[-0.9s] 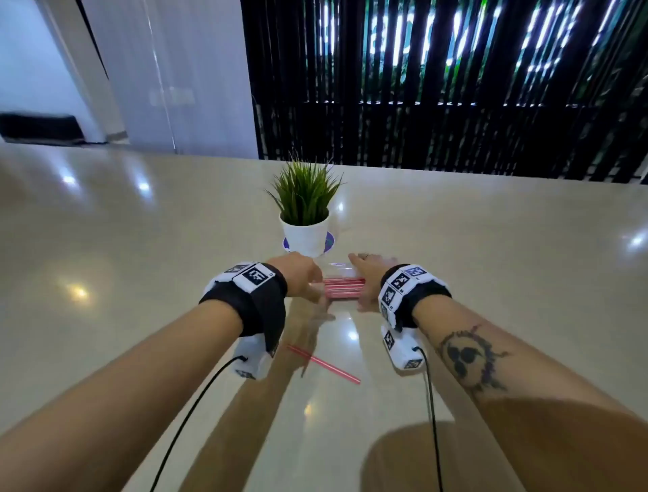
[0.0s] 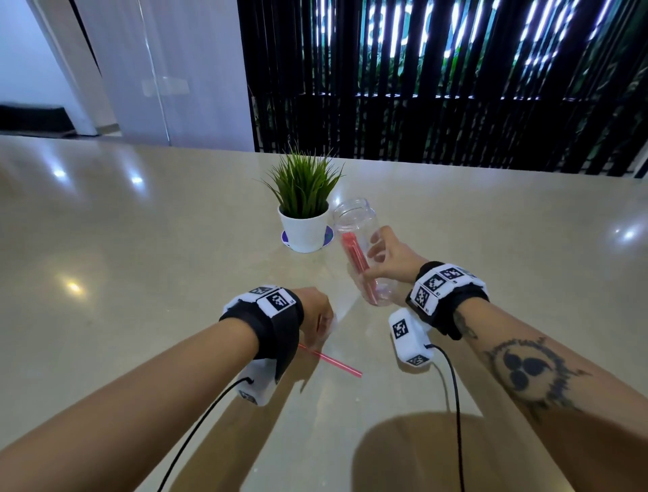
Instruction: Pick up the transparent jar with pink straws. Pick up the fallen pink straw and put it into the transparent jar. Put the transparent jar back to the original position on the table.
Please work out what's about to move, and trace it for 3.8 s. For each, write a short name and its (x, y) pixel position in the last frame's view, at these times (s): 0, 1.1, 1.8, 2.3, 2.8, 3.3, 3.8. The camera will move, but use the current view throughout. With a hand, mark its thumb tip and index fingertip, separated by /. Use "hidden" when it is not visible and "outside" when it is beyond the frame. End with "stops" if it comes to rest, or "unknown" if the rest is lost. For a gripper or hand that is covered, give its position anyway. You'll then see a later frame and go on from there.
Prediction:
transparent jar with pink straws: (363, 253) (388, 259) (390, 261) (391, 262) (392, 263) (390, 259) (379, 192)
single pink straw: (327, 358) (342, 326) (368, 172) (386, 206) hidden hidden hidden
left hand: (309, 343)/(317, 333) (339, 326)/(355, 326) (368, 166)/(371, 164) (387, 207)/(385, 203) (408, 193)/(387, 181) (405, 249)/(380, 214) (390, 179)/(368, 153)
right hand: (359, 277)/(371, 245) (369, 282)/(385, 249) (372, 287)/(390, 247) (370, 289)/(387, 248) (371, 287)/(391, 249) (376, 282)/(393, 251) (367, 213)/(387, 187)

